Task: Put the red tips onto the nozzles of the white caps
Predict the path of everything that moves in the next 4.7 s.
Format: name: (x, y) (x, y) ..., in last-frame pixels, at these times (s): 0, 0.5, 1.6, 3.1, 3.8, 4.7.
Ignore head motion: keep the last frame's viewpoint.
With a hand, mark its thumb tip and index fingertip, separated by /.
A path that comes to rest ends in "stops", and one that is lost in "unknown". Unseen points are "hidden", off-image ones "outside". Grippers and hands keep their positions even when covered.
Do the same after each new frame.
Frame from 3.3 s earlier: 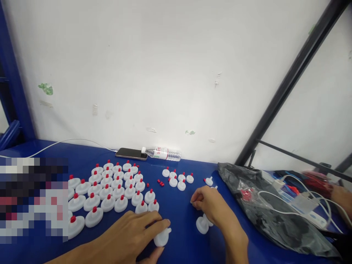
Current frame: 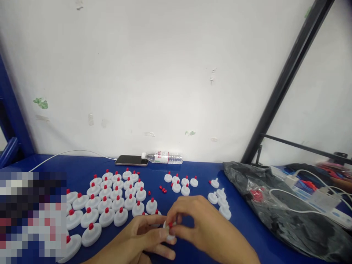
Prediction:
white nozzle cap: (170, 235) (175, 220) stops
white nozzle cap: hidden hidden (165, 260) (146, 200) (146, 199) (150, 202)
small red tip: (171, 226) (177, 212) stops
small red tip: (166, 191) (166, 191) (166, 191) (154, 191) hidden hidden
left hand: (169, 227)/(172, 224) (169, 231)/(167, 255) outside/(173, 257) (155, 200)/(152, 182) (154, 201)/(155, 188) (156, 201)/(156, 182)
right hand: (171, 231)/(167, 229) (201, 217)/(195, 207) (165, 185)/(165, 185) (150, 201)/(150, 194) (140, 217)/(145, 207) (143, 217)/(140, 210)

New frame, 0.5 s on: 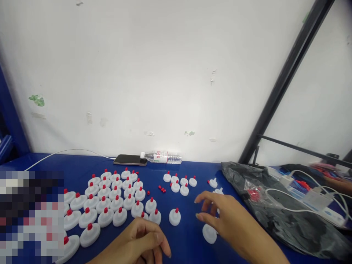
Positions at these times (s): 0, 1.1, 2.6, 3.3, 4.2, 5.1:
white nozzle cap: hidden (165, 260) (146, 201) (146, 199) (150, 202) (150, 201)
small red tip: (165, 191) (165, 191) (155, 191) hidden hidden hidden
left hand: (169, 231)/(166, 255) outside/(173, 257) (155, 200)/(152, 182) (154, 201)/(154, 188) (157, 201)/(156, 182) (154, 198)/(154, 190)
right hand: (200, 217)/(194, 207) (165, 185)/(164, 185) (150, 201)/(151, 194) (140, 217)/(145, 207) (143, 217)/(140, 210) (144, 214)/(148, 209)

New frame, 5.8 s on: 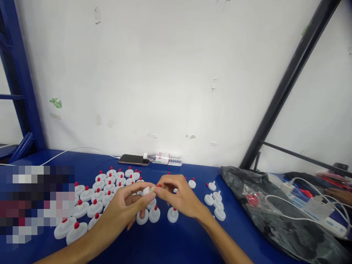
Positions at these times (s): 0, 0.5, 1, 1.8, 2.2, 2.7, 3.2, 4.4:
white nozzle cap: (148, 192) (150, 195) (150, 199) (150, 193) (152, 198) (153, 199) (151, 199) (150, 190)
left hand: (155, 191)/(154, 188) (157, 198)/(154, 190) (156, 202)/(151, 190) (158, 192)/(153, 203) (151, 188)/(146, 216) (153, 196)/(147, 200) (152, 189)/(146, 216) (152, 195)/(145, 187)
right hand: (152, 192)/(159, 199) (153, 190)/(172, 198) (154, 188)/(170, 200) (156, 184)/(167, 200) (155, 184)/(167, 199) (156, 182)/(170, 200) (155, 184)/(167, 202) (158, 182)/(162, 199)

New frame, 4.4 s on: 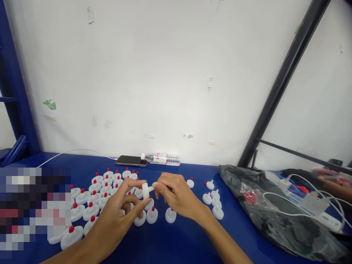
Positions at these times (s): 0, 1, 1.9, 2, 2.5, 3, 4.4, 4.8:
white nozzle cap: (146, 191) (167, 203) stops
white nozzle cap: (207, 199) (207, 199) (156, 210) (155, 205) (153, 199) (153, 200) (153, 192) (167, 176)
left hand: (149, 196)/(141, 189) (143, 197)/(147, 187) (157, 212)/(156, 205) (155, 208)/(155, 200) (155, 204)/(152, 194) (153, 206)/(152, 193) (151, 198)/(152, 183) (143, 193)/(151, 186)
right hand: (154, 183)/(159, 200) (200, 179)/(203, 180) (161, 211)/(161, 206) (160, 189)/(159, 194) (172, 185)/(169, 183) (172, 185)/(168, 187) (157, 187)/(149, 174) (169, 169)/(168, 165)

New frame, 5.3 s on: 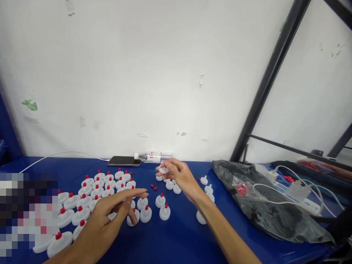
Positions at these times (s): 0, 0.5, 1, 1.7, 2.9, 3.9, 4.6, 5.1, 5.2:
white nozzle cap: (163, 169) (163, 181) (163, 191) stops
white nozzle cap: (201, 217) (201, 217) (201, 217) (201, 217) (146, 215) (137, 197) stops
left hand: (132, 197)/(144, 192) (130, 202)/(145, 208) (131, 204)/(143, 213) (131, 204)/(143, 222) (150, 224)/(154, 205) (141, 201)/(142, 189) (142, 205)/(144, 192) (142, 203)/(144, 191) (142, 202)/(143, 190)
right hand: (165, 161)/(161, 168) (163, 175)/(164, 182) (168, 173)/(171, 183) (184, 193)/(200, 209) (155, 209)/(155, 202) (150, 185)/(153, 192) (156, 198)/(151, 200) (152, 187)/(148, 185) (151, 186)/(149, 183)

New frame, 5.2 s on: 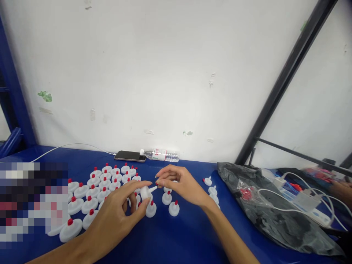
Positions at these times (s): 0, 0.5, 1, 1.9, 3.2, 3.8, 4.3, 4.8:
white nozzle cap: (146, 193) (146, 191) (148, 193) (151, 191) (153, 192) (180, 186) (178, 196) (178, 196)
small red tip: hidden (157, 186) hidden hidden hidden hidden (180, 190) (180, 190)
left hand: (149, 197)/(150, 185) (150, 195)/(150, 184) (150, 200)/(152, 184) (154, 198)/(151, 181) (151, 203)/(146, 192) (142, 192)/(148, 194) (142, 192)/(149, 195) (141, 198)/(148, 199)
right hand: (158, 182)/(156, 179) (159, 185)/(156, 183) (153, 191)/(144, 180) (145, 203)/(140, 184) (145, 206)/(143, 190) (173, 174)/(175, 180) (194, 169)/(194, 172) (214, 179)/(211, 178)

